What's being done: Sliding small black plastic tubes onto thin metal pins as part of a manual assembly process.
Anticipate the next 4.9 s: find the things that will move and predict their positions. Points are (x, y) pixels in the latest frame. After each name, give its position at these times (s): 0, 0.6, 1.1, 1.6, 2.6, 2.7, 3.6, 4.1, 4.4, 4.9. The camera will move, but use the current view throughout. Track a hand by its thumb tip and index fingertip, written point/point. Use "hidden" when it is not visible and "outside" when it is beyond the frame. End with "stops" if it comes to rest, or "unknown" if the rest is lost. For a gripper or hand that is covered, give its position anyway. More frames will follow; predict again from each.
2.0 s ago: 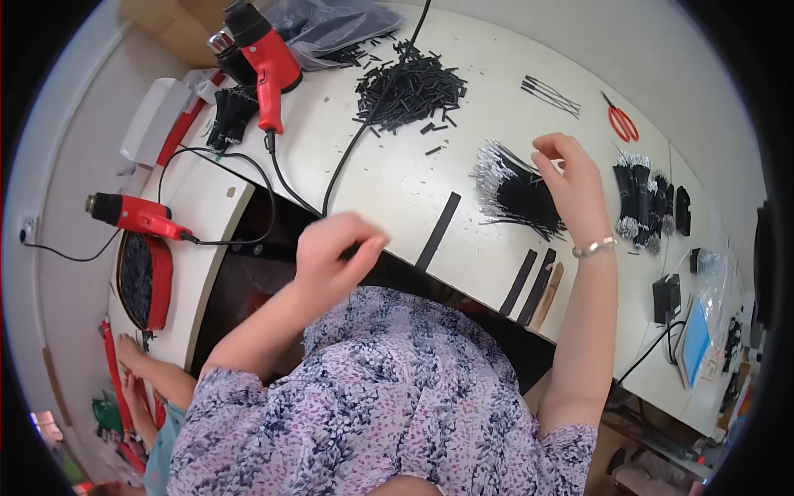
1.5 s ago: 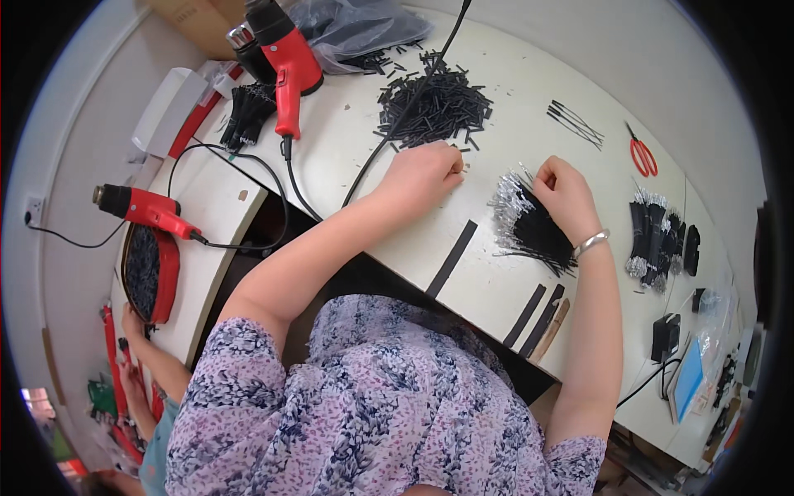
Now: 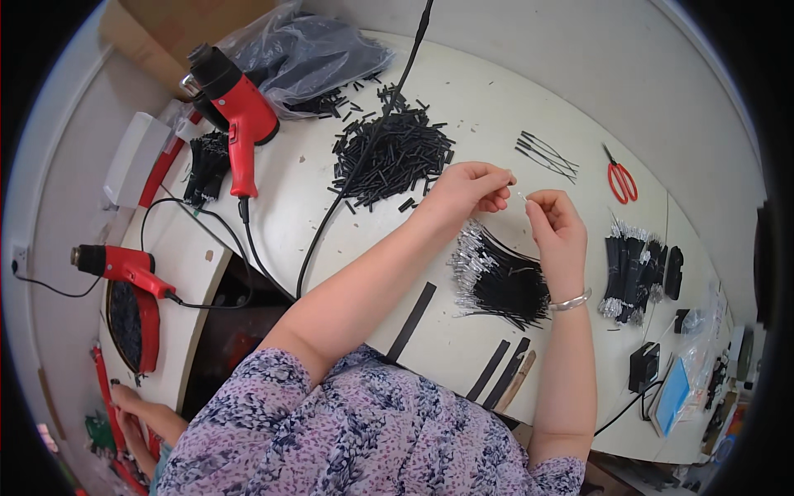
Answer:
black wire with metal pin: (531, 203) (529, 202) (530, 203) (531, 204) (529, 209) (530, 210) (525, 211) (531, 208) (534, 206) (546, 163)
small black plastic tube: (510, 184) (519, 191) (520, 196) (517, 195) (519, 201) (519, 200) (520, 206) (522, 200) (523, 197) (521, 150)
left hand: (506, 175)/(512, 183) (515, 183)/(522, 193) (518, 186)/(522, 195) (518, 189)/(516, 201) (526, 189)/(520, 205) (525, 189)/(517, 205) (525, 188)/(520, 209) (517, 178)/(528, 201) (510, 165)/(528, 200) (471, 138)/(492, 155)

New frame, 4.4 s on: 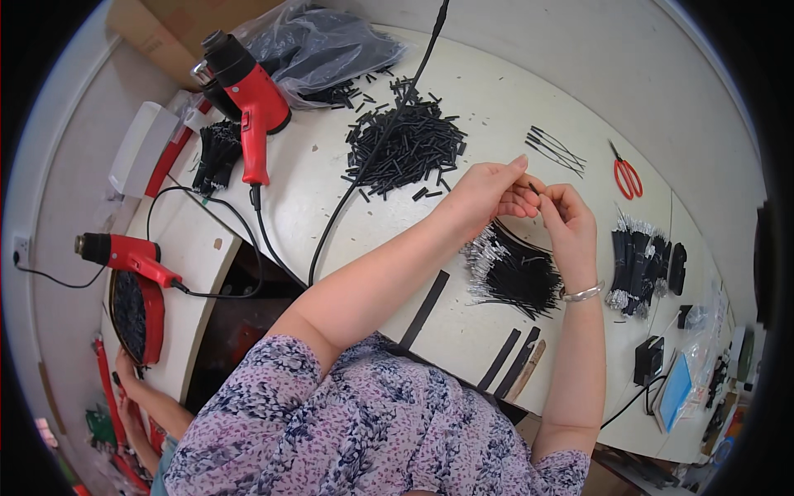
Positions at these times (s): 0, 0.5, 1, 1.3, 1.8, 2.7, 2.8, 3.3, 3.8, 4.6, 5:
black wire with metal pin: (543, 198) (555, 157) (554, 162) (554, 162) (554, 162) (554, 162) (554, 162) (554, 162) (554, 162) hidden hidden
small black plastic tube: (533, 188) (531, 144) (530, 149) (530, 149) (530, 149) (530, 149) (530, 149) (530, 149) (530, 149) hidden hidden
black wire with metal pin: hidden hidden hidden (516, 222) (526, 209) (535, 201) (535, 202) (535, 204) (535, 202) (549, 158) (550, 160)
small black plastic tube: hidden hidden hidden hidden hidden (523, 193) (524, 194) (520, 191) (525, 194) (530, 149) (524, 147)
left hand: (521, 157)/(538, 192) (484, 130)/(504, 147) (458, 113)/(479, 127) (462, 149)/(462, 153) (466, 181)/(460, 179) (523, 182)/(524, 195) (524, 183)/(524, 197) (520, 174)/(523, 195) (518, 171)/(531, 195) (473, 136)/(493, 153) (459, 125)/(481, 139)
right hand: (542, 200)/(542, 200) (557, 158)/(561, 159) (523, 208)/(530, 205) (521, 225)/(528, 225) (529, 212)/(530, 207) (537, 207)/(541, 207) (538, 208)/(542, 208) (540, 207)/(544, 206) (536, 206)/(537, 207) (550, 149)/(553, 148) (525, 211)/(534, 208)

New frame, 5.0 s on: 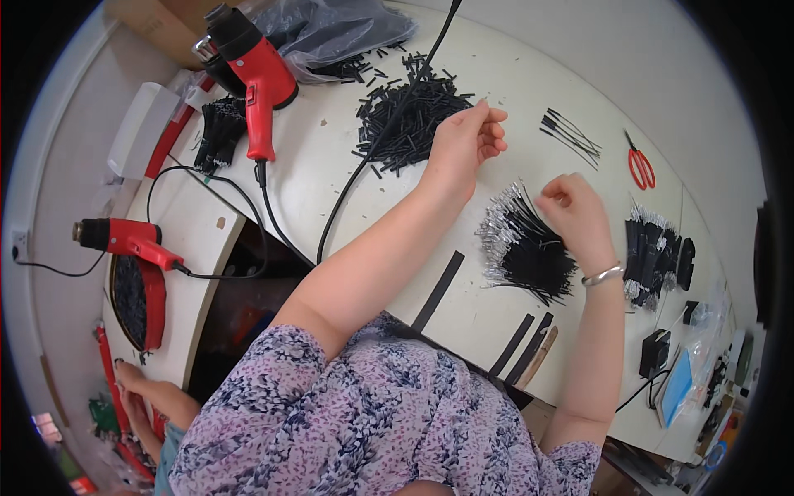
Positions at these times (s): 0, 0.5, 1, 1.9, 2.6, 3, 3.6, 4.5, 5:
black wire with metal pin: hidden (550, 193) (537, 190) (547, 182) (552, 186) (548, 186) (570, 134) hidden hidden
small black plastic tube: hidden hidden hidden (536, 173) (535, 171) (539, 177) (552, 126) hidden hidden
black wire with metal pin: hidden hidden hidden hidden hidden hidden hidden (528, 199) (548, 177)
small black plastic tube: hidden hidden hidden (450, 175) (450, 175) (450, 175) (451, 171) (454, 167) (538, 156)
left hand: (480, 104)/(501, 120) (442, 165)/(436, 159) (481, 165)/(476, 161) (533, 161)/(536, 173) (533, 157)/(536, 175) (532, 154)/(544, 175) (504, 123)/(522, 146) (452, 175)/(444, 170) (536, 156)/(535, 161)
right hand: (543, 196)/(552, 194) (551, 196)/(557, 197) (540, 193)/(541, 191) (550, 191)/(554, 192) (555, 190)/(559, 189) (550, 189)/(552, 189) (570, 127)/(573, 127) (536, 200)/(543, 204) (549, 184)/(552, 188)

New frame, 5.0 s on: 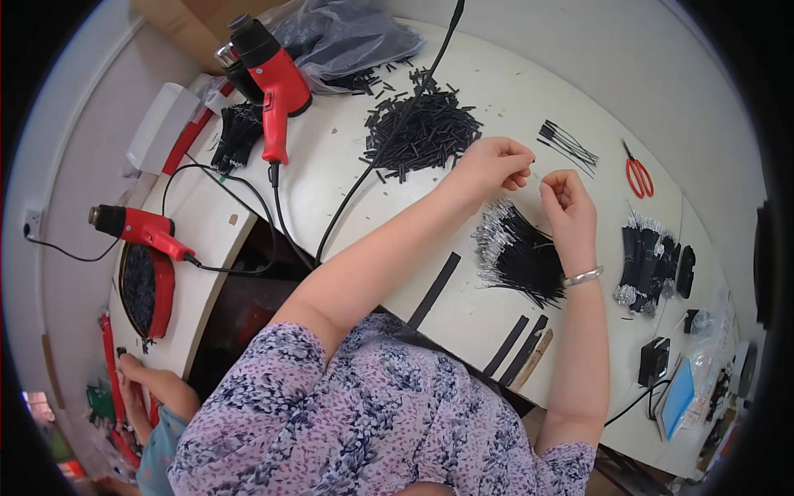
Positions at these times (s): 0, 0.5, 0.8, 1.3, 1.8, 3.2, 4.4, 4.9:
small bunch of sleeved black wires: (568, 146) (568, 146) (568, 146) (568, 146) (568, 146) (560, 134) (569, 130) (568, 133)
black wire with metal pin: (542, 182) (542, 181) (542, 189) (538, 183) (544, 185) (564, 142) hidden hidden
small black plastic tube: (531, 161) (534, 172) (535, 179) (531, 181) (533, 176) (547, 135) hidden hidden
left hand: (529, 161)/(529, 167) (530, 163)/(534, 173) (535, 168)/(535, 178) (535, 172)/(535, 180) (526, 156)/(538, 177) (487, 121)/(510, 139) (484, 117)/(504, 132) (480, 132)/(482, 137)
right hand: (543, 189)/(547, 193) (546, 186)/(548, 188) (546, 191)/(550, 190) (542, 190)/(547, 188) (546, 187)/(549, 187) (567, 147)/(573, 134) (578, 151)/(583, 144) (532, 216)/(539, 215)

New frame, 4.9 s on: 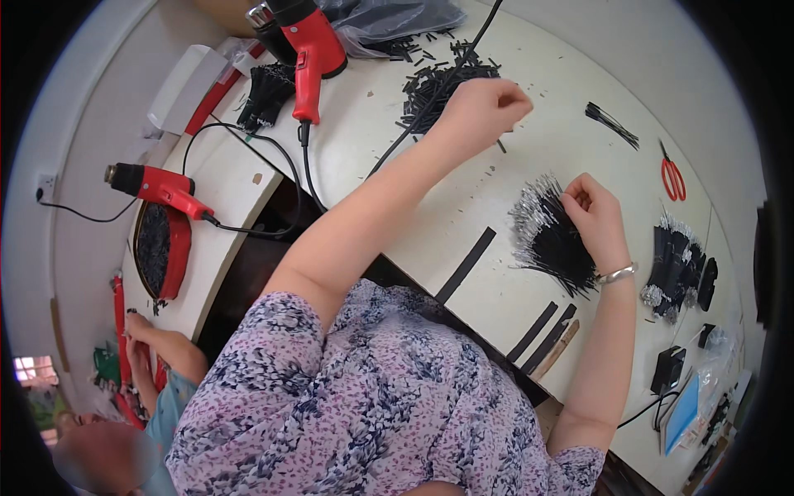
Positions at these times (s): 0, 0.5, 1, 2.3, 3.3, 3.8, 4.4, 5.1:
small bunch of sleeved black wires: (612, 125) (612, 125) (612, 125) (612, 125) (612, 125) (598, 109) (611, 124) (611, 124)
black wire with metal pin: (563, 195) (573, 178) (588, 166) (585, 171) (601, 133) hidden hidden hidden
small black plastic tube: hidden hidden (576, 150) (571, 152) (588, 124) hidden hidden hidden
black wire with metal pin: hidden hidden hidden hidden hidden hidden (555, 205) (578, 174)
left hand: (521, 107)/(523, 113) (503, 144)/(502, 140) (573, 145)/(576, 151) (567, 131)/(577, 155) (549, 114)/(563, 137) (548, 115)/(562, 136) (522, 70)/(536, 82) (504, 134)/(500, 129)
right hand: (567, 201)/(573, 200) (578, 180)/(578, 173) (591, 174)/(592, 173) (591, 177)/(594, 177) (605, 135)/(607, 134) (605, 124)/(606, 124) (558, 210)/(568, 208) (581, 181)/(580, 179)

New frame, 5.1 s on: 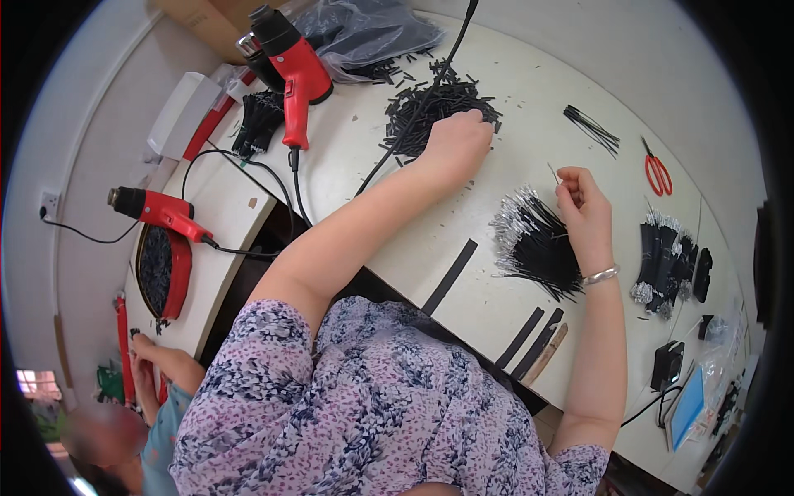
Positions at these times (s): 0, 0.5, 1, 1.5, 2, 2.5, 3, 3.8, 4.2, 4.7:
black wire with metal pin: (558, 181) (561, 178) (567, 181) (564, 180) (563, 181) (563, 184) (569, 175) (589, 137) stops
small black plastic tube: hidden (549, 162) (553, 165) (554, 169) (550, 171) (552, 173) (557, 161) (567, 120) stops
black wire with metal pin: hidden hidden hidden hidden hidden hidden hidden hidden (546, 197) (558, 178)
left hand: (485, 148)/(481, 144) (542, 156)/(550, 162) (547, 159)/(552, 166) (552, 160)/(554, 170) (549, 159)/(552, 172) (545, 151)/(556, 174) (532, 133)/(551, 162) (530, 134)/(546, 155) (514, 127)/(517, 118) (507, 152)/(509, 146)
right hand: (562, 188)/(562, 186) (565, 182)/(565, 183) (570, 181)/(572, 186) (567, 184)/(570, 188) (568, 186)/(573, 184) (566, 188)/(569, 189) (573, 179)/(576, 180) (580, 159)/(585, 156) (548, 206)/(555, 206) (561, 181)/(564, 181)

